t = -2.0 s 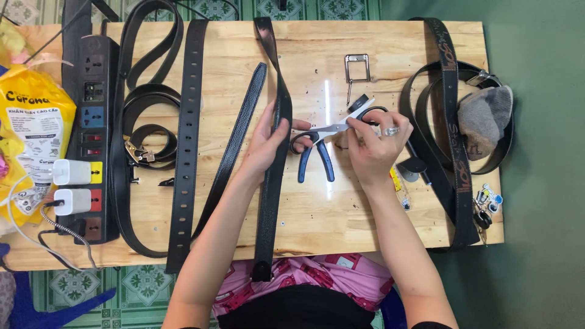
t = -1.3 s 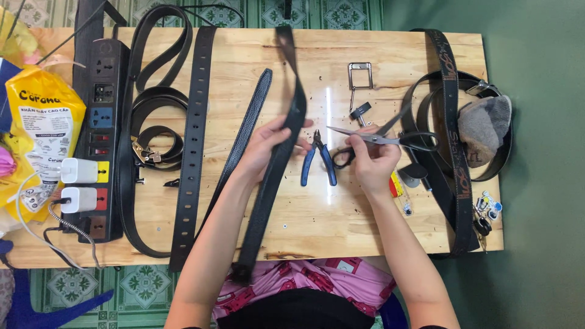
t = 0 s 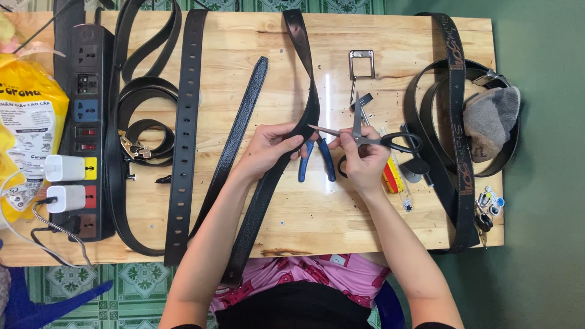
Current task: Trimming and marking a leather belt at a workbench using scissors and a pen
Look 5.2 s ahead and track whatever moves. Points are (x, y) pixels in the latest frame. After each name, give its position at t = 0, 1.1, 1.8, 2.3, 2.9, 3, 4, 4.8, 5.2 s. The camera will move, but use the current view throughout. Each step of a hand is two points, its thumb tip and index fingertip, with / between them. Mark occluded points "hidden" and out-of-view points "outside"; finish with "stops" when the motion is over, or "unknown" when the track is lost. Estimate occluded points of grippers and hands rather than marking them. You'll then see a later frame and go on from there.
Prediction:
black leather belt with buckle: (289, 149) (290, 145) (282, 152) (274, 157) stops
black-handled scissors: (360, 139) (350, 145) (344, 141) (329, 139) (340, 131) (340, 131) (316, 137) (318, 135) (312, 137)
left hand: (305, 138)/(315, 126) (309, 137)/(316, 118) (296, 137)/(302, 111) (295, 138)/(300, 112) (292, 133)/(296, 107) (292, 133)/(296, 107) (292, 133)/(295, 109) (287, 120)/(292, 121) (285, 120)/(291, 120)
right hand: (341, 134)/(339, 133) (331, 135)/(331, 138) (324, 133)/(318, 140) (313, 136)/(318, 146) (334, 155)/(343, 139) (341, 159)/(365, 129) (324, 132)/(324, 134) (323, 135)/(328, 135) (320, 139)/(324, 140)

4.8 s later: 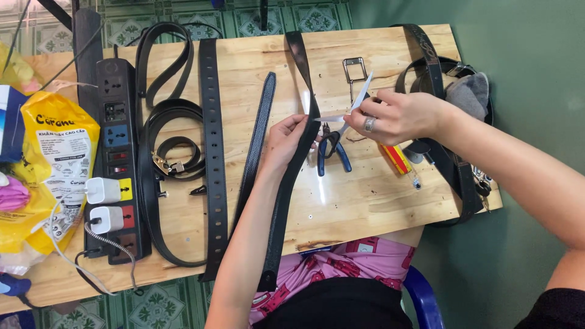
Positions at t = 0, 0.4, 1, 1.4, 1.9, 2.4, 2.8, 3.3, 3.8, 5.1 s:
black-handled scissors: (349, 118) (341, 123) (343, 121) (341, 114) (339, 118) (346, 121) (343, 117) (344, 113) (339, 110) (343, 116)
right hand: (354, 116)/(357, 117) (348, 123)/(351, 124) (368, 139)/(354, 117) (356, 119)/(351, 117) (352, 114)/(360, 121) (366, 128)/(362, 115) (353, 114)/(352, 114) (363, 127)/(345, 105) (350, 116)/(351, 114) (356, 134)/(348, 106)

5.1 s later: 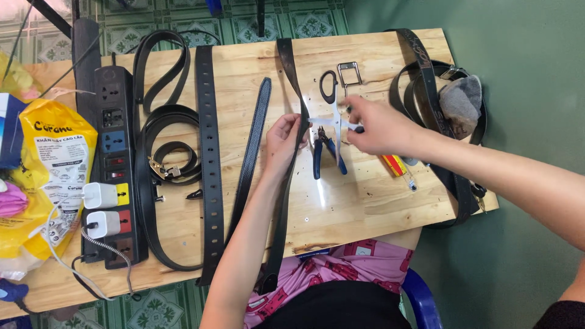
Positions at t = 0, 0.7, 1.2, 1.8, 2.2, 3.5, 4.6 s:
black-handled scissors: (336, 121) (336, 122) (332, 117) (347, 123) (359, 132) (374, 102) (433, 96)
right hand: (349, 138)/(341, 111) (340, 115)/(340, 117) (344, 115)/(347, 113) (352, 129)/(353, 141) (385, 138)/(373, 133) (369, 108)/(372, 117) (433, 93)/(418, 99)

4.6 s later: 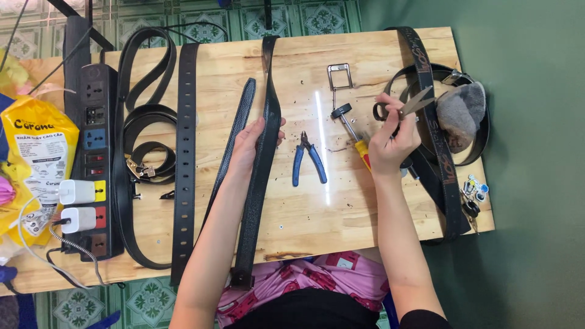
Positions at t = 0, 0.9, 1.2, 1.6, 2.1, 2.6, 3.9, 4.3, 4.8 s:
black leather belt with buckle: (266, 154) (265, 157) (282, 157) (286, 161) (290, 157) (293, 154) (295, 154) (295, 155) (290, 155)
black-handled scissors: (400, 111) (379, 98) (367, 115) stops
left hand: (264, 116)/(274, 123) (269, 123)/(273, 114) (281, 131)/(279, 120) (281, 129)/(288, 119) (287, 138)/(286, 132) (301, 143)/(296, 130) (297, 144)/(294, 134) (294, 140)/(298, 134) (289, 134)/(294, 133)
right hand: (398, 109)/(385, 113) (374, 110)/(383, 104) (371, 121)/(378, 117) (303, 147)/(301, 136) (296, 163)/(298, 155) (303, 138)/(305, 132) (305, 138)/(305, 131) (301, 139)/(300, 132) (297, 141)/(298, 134)

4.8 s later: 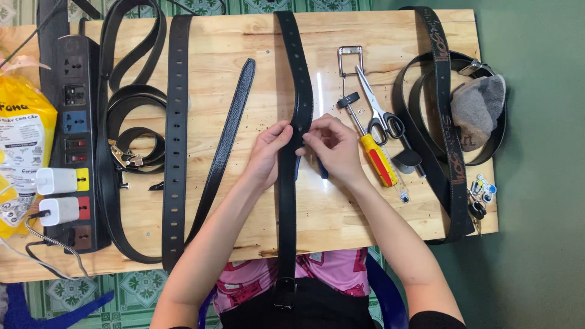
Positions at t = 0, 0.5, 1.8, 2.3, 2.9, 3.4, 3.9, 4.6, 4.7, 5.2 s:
black leather belt with buckle: (292, 151) (285, 153) (265, 151) (266, 147) (265, 147) (267, 147) (266, 150) (279, 150) (278, 150) (270, 149)
blue-handled cutting pliers: (312, 154) (312, 154) (317, 128) (312, 132) (312, 134) (309, 133) (314, 135) (319, 130) (318, 130) (310, 133)
left hand: (291, 127)/(298, 125) (286, 123)/(293, 126) (281, 119)/(275, 118) (289, 123)/(285, 116) (286, 123)/(284, 116) (285, 121)/(286, 116) (287, 127)/(289, 121) (287, 126)/(288, 119) (289, 127)/(289, 118) (290, 126)/(287, 111)
right hand: (301, 136)/(302, 129) (304, 133)/(307, 132) (328, 128)/(313, 126) (301, 138)/(306, 118) (301, 138)/(308, 119) (300, 139)/(307, 119) (304, 141)/(307, 120) (309, 134)/(313, 113) (308, 135)/(313, 114) (301, 136)/(306, 116)

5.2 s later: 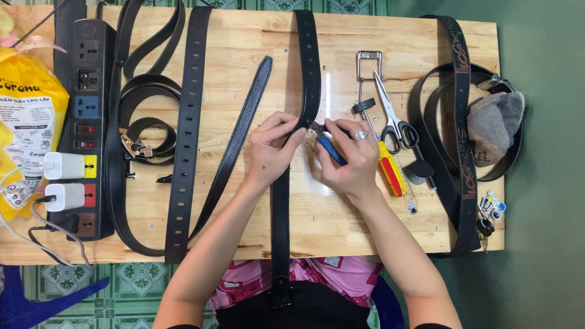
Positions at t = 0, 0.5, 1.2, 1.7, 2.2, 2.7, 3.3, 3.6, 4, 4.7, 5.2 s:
blue-handled cutting pliers: (328, 138) (338, 135) (338, 136) (328, 141) (339, 132) (339, 132) (338, 133) (338, 132) (340, 132) (338, 136) (333, 138)
left hand: (306, 129)/(305, 114) (305, 128)/(306, 114) (300, 126)/(301, 114) (309, 131)/(307, 120) (311, 135)/(310, 132) (300, 136)/(280, 100) (289, 118)/(297, 103) (286, 117)/(295, 103) (292, 119)/(304, 105) (295, 124)/(309, 112) (297, 126)/(306, 112)

